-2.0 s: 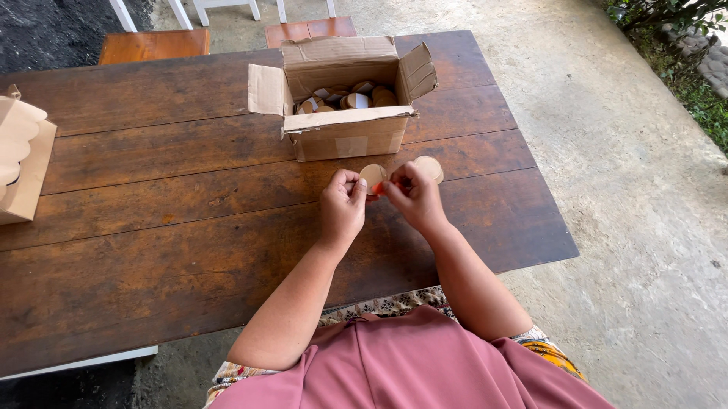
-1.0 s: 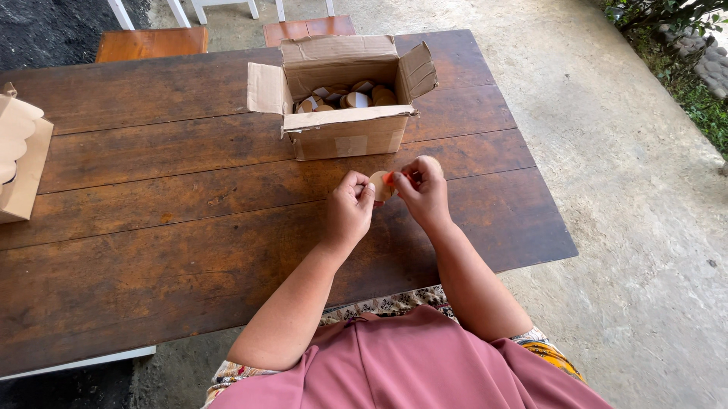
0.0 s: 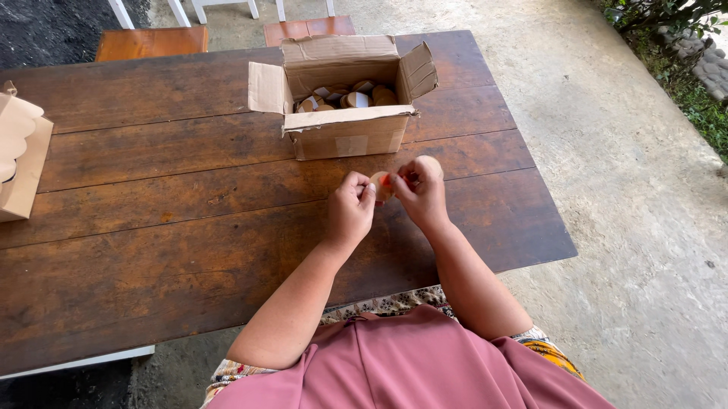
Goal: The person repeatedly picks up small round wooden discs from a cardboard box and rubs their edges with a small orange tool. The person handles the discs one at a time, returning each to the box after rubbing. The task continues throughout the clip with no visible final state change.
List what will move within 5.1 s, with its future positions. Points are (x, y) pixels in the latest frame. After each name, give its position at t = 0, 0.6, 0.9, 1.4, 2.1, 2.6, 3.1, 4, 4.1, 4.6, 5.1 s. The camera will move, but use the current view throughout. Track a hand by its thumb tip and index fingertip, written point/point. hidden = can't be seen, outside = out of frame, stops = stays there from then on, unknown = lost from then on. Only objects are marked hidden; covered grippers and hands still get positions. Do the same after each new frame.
round wooden disc: (381, 186) (375, 182) (375, 179) (376, 182) (385, 189) (384, 191) (379, 184) (376, 183) (376, 182) (394, 188) (426, 164)
small orange sandpaper piece: (387, 181) (384, 182) (374, 194) (390, 178) (390, 175) (383, 182) (388, 179) (387, 178) (379, 189) (428, 158) (445, 153)
left hand: (370, 187)/(372, 188) (364, 183)/(366, 184) (362, 182)/(365, 183) (362, 182)/(365, 183) (373, 191)/(376, 193) (372, 190)/(377, 192) (366, 185)/(370, 187) (367, 183)/(371, 184) (368, 184)/(370, 184) (384, 185)/(386, 184) (420, 159)/(417, 165)
right hand: (396, 172)/(405, 173) (387, 181)/(396, 179) (380, 190)/(389, 187) (394, 172)/(402, 173) (397, 171)/(405, 172) (389, 179)/(397, 179) (397, 171)/(404, 172) (396, 171)/(404, 173) (388, 179)/(395, 179) (431, 154)/(437, 161) (456, 148)/(459, 158)

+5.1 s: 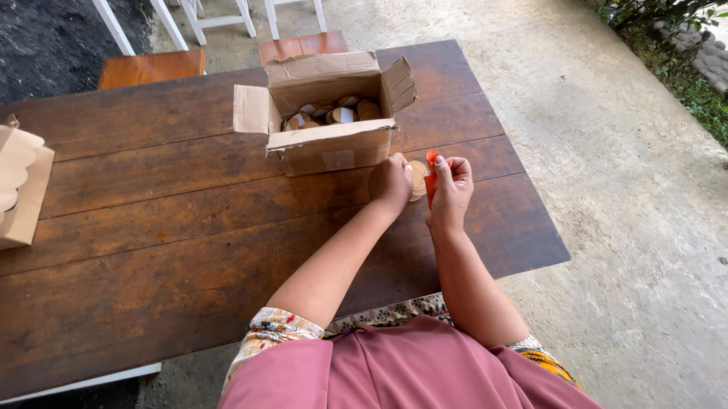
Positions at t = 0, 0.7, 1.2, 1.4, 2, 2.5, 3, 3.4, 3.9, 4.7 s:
round wooden disc: hidden hidden hidden hidden (339, 97) (348, 137) (370, 189) (361, 218) (362, 199) (366, 195)
small orange sandpaper piece: (432, 161) (428, 164) (417, 165) (415, 164) (409, 166) (396, 174) (371, 192) (360, 215) (364, 208) (371, 193)
left hand: (410, 168)/(408, 174) (349, 80)/(345, 83) (352, 118)/(346, 115) (340, 109)/(337, 111) (331, 92)/(327, 99) (326, 134)/(340, 130) (361, 197)/(359, 189) (360, 197)/(364, 198) (348, 194)/(352, 189) (358, 194)/(360, 192)
right hand: (442, 157)/(446, 166) (437, 158)/(442, 165) (426, 159)/(430, 167) (424, 159)/(428, 167) (417, 161)/(424, 171) (404, 168)/(411, 176) (380, 187)/(391, 189) (367, 212)/(373, 208) (371, 204)/(378, 202) (376, 190)/(385, 190)

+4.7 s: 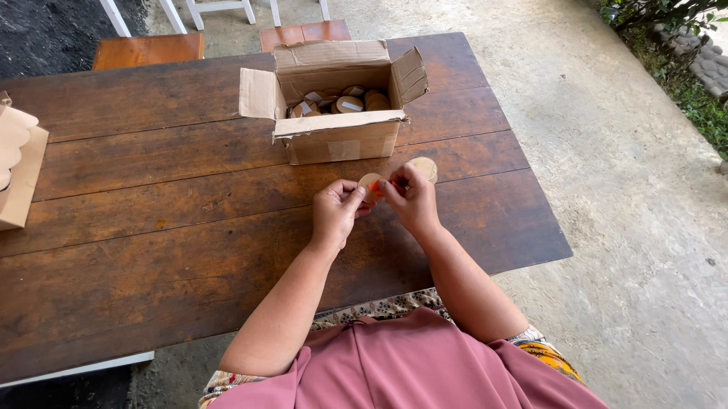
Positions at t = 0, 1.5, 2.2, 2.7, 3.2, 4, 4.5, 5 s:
left hand: (363, 187)/(365, 185) (360, 187)/(360, 184) (361, 187)/(363, 185) (363, 189)/(366, 187) (361, 187)/(363, 185) (368, 194)/(372, 193) stops

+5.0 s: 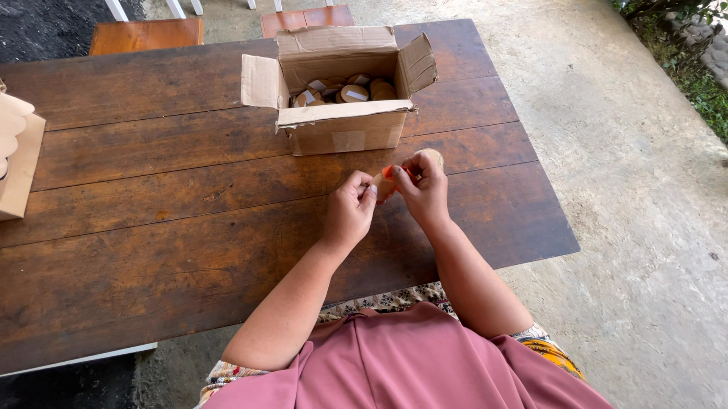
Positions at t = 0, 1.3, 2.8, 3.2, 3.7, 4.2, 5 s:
round wooden disc: (383, 185) (376, 177) (370, 171) (371, 171) (370, 172) (373, 174) (382, 181)
small orange sandpaper piece: (388, 173) (380, 181) (380, 177) (384, 173) (380, 181) (375, 187) (380, 181)
left hand: (372, 187)/(378, 188) (369, 180)/(373, 179) (362, 176)/(363, 174) (363, 178)/(364, 175) (362, 178)/(363, 176) (363, 180)/(364, 178) (373, 183)/(377, 182)

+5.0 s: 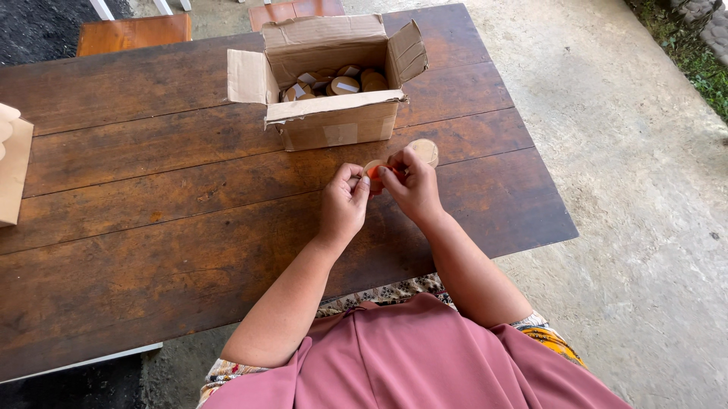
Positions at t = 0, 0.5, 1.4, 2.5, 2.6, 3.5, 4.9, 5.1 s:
small orange sandpaper piece: (374, 174) (380, 169) (374, 177) (372, 174) (367, 181) (380, 167) (410, 146) (404, 147)
left hand: (367, 176)/(371, 175) (364, 183)/(367, 182) (361, 179)/(365, 177) (358, 172)/(359, 170) (355, 172)/(357, 169) (369, 184)/(376, 183) (394, 91)/(392, 105) (366, 45)/(367, 55)
right hand: (385, 165)/(393, 164) (385, 165)/(396, 166) (379, 171)/(390, 169) (381, 166)/(391, 166) (371, 175)/(385, 173) (385, 165)/(396, 163) (420, 138)/(425, 147) (415, 141)/(421, 149)

